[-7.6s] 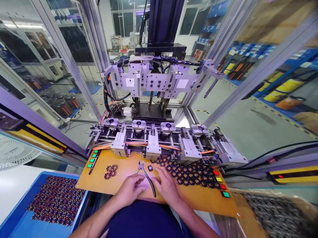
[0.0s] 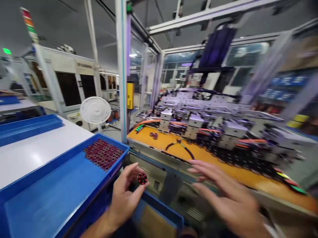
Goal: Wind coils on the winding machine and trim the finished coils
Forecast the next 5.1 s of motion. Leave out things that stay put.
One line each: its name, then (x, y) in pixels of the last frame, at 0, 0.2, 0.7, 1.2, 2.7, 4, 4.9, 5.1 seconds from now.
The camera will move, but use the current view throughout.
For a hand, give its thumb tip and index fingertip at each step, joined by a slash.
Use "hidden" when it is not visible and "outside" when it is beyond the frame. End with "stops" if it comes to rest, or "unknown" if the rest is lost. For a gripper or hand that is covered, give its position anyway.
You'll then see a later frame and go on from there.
red-wire wound stator coil: (142, 178) (152, 195) (164, 195) (170, 202) (180, 221) (181, 228) (183, 230) (184, 233)
left hand: (145, 183)/(139, 164) (153, 197)/(147, 177) (171, 204)/(160, 175) (173, 209)/(165, 181) (179, 233)/(181, 218) outside/(183, 220) outside/(186, 219) outside/(188, 223)

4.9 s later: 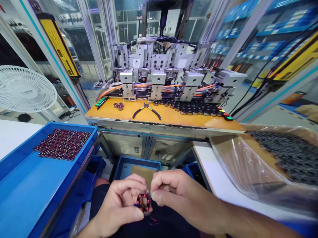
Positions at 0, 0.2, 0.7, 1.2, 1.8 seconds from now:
red-wire wound stator coil: (144, 202) (145, 204) (145, 209) (143, 210) (142, 216)
left hand: (144, 217)/(146, 190) (146, 224)/(148, 193) (147, 230)/(150, 200) (146, 231)/(150, 203) outside/(149, 210)
right hand: (151, 196)/(157, 207) (152, 200)/(158, 210) (155, 206)/(159, 216) (160, 216)/(162, 221) (155, 221)/(151, 223)

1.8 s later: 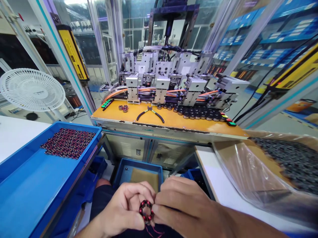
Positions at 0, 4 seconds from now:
red-wire wound stator coil: (146, 210) (134, 187)
left hand: (148, 232)/(152, 205) (136, 198)/(137, 188)
right hand: (158, 215)/(154, 218) (149, 184)/(146, 196)

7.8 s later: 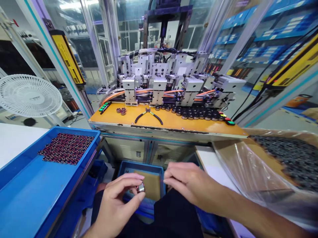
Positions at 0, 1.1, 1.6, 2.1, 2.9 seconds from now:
red-wire wound stator coil: (141, 188) (121, 183) (121, 180) (126, 179) (125, 181)
black and green cutting pliers: (148, 114) (149, 116) (167, 153) (147, 204) (148, 202)
left hand: (142, 192)/(145, 188) (121, 190)/(126, 187) (122, 186)/(123, 181) (125, 188)/(129, 182) (124, 188)/(128, 182)
right hand: (164, 179)/(166, 186) (135, 115)/(139, 112) (163, 162)/(158, 147) outside/(136, 211) (153, 233)/(139, 220)

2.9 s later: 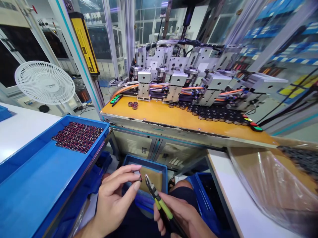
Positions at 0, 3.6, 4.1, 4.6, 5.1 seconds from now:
red-wire wound stator coil: (138, 176) (41, 159) (53, 146) hidden hidden
black and green cutting pliers: (158, 200) hidden hidden (159, 107) (158, 109)
left hand: (136, 183)/(142, 178) (46, 153)/(47, 153) (57, 143)/(54, 143) unknown

